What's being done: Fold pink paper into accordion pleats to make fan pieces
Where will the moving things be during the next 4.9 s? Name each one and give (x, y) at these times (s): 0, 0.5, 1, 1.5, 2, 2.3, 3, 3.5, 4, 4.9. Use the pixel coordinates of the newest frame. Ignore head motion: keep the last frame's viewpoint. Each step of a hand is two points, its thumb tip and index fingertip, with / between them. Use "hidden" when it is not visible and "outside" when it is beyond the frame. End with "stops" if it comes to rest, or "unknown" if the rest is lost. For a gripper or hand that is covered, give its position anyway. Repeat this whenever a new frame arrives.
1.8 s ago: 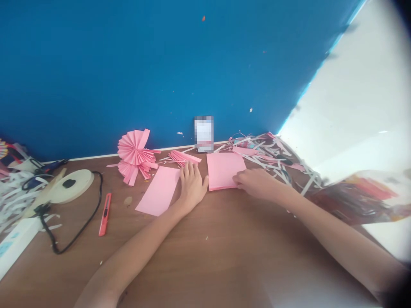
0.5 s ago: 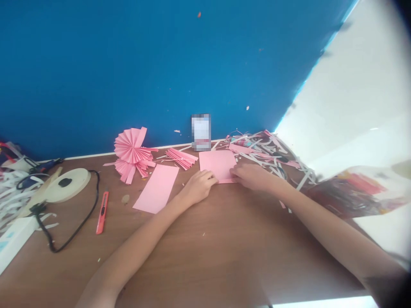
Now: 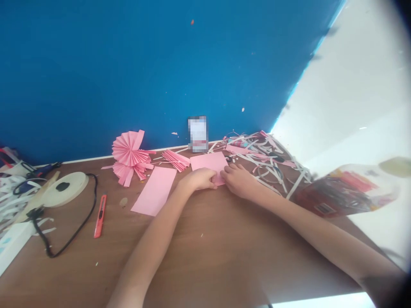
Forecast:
left hand: (217, 188)/(212, 184) (212, 189)/(210, 183) (203, 189)/(202, 185) (200, 188)/(200, 184) (199, 190)/(200, 184) (196, 190)/(198, 186) (193, 188)/(196, 184) (191, 188)/(199, 184) (199, 188)/(200, 185) (194, 189)/(197, 183)
right hand: (227, 179)/(226, 179) (219, 185)/(217, 184) (220, 183)/(218, 185) (224, 182)/(220, 182) (217, 185)/(213, 186) (214, 185)/(213, 185) (216, 188)/(210, 187) (216, 190)/(207, 186) (216, 189)/(207, 186) (227, 188)/(227, 189)

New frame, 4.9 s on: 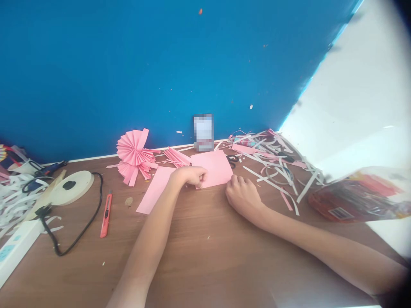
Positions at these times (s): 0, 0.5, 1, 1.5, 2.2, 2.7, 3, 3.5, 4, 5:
pink paper sheet with pleated edge: (211, 169) (212, 169) (215, 167) (212, 165) (229, 160) (222, 154) (217, 166) (211, 168) (213, 165) (214, 171)
left hand: (199, 189)/(202, 183) (198, 190)/(199, 179) (198, 186)/(197, 176) (202, 187)/(203, 179) (226, 171)/(225, 176) (207, 161)/(215, 162) (208, 171)/(207, 175) (205, 178)/(209, 176) (211, 181)/(211, 180) (205, 193)/(205, 188)
right hand: (234, 189)/(233, 190) (232, 185)/(232, 186) (222, 183)/(224, 184) (225, 184)/(222, 183) (226, 175)/(226, 176) (223, 178)/(228, 181) (227, 174)/(227, 178) (234, 173)/(226, 163) (227, 179)/(222, 179) (222, 188)/(220, 190)

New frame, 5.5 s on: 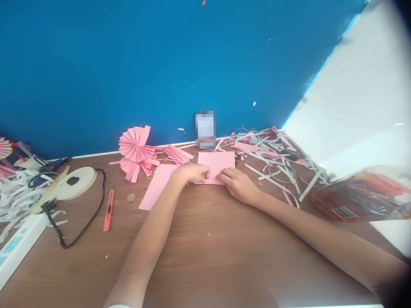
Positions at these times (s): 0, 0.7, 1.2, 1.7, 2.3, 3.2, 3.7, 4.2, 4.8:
left hand: (203, 183)/(207, 180) (206, 183)/(209, 176) (206, 186)/(207, 176) (209, 183)/(208, 177) (209, 183)/(208, 177) (206, 184)/(208, 178) (207, 186)/(208, 178) (213, 182)/(208, 178) (211, 180)/(207, 177)

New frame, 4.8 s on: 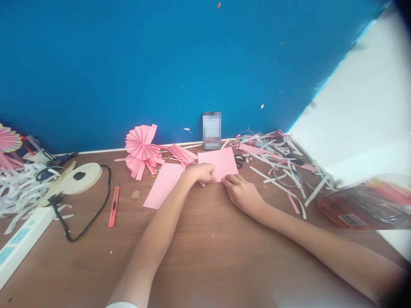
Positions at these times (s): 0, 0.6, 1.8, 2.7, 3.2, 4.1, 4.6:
left hand: (216, 181)/(212, 178) (216, 182)/(210, 178) (220, 182)/(212, 179) (207, 183)/(209, 177) (212, 185)/(212, 181) (215, 181)/(213, 178) (199, 177)/(200, 174)

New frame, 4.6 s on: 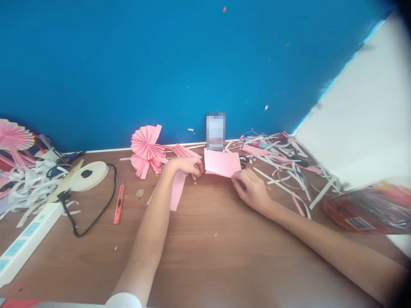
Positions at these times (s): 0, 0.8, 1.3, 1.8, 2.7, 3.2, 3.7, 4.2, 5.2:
pink paper sheet with pleated edge: (222, 163) (240, 132) (218, 164) (215, 167) (220, 170) (220, 172) (223, 167) (223, 169) (223, 171)
left hand: (202, 176)/(202, 174) (227, 147)/(236, 139) (220, 173)/(232, 164) (215, 180)/(223, 177) (221, 178)/(213, 177) (208, 177)/(211, 179) (212, 168)/(218, 172) (218, 183)/(219, 180) (211, 184)/(212, 181)
right hand: (236, 181)/(232, 181) (238, 181)/(237, 167) (240, 180)/(239, 173) (233, 184)/(227, 180) (240, 178)/(231, 175) (229, 191)/(222, 187) (230, 184)/(229, 178) (240, 179)/(241, 182) (239, 181)/(242, 184)

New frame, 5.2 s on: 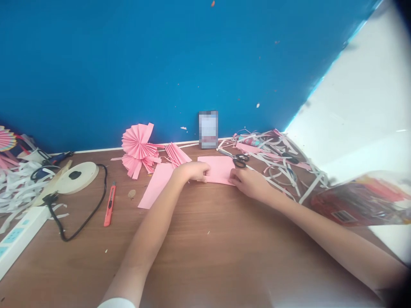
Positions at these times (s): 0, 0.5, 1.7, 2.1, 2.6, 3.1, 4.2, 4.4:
right hand: (232, 179)/(235, 181) (235, 175)/(234, 178) (229, 180)/(225, 180) (231, 182)/(222, 181) (229, 185)/(220, 183) (230, 187)/(218, 182) stops

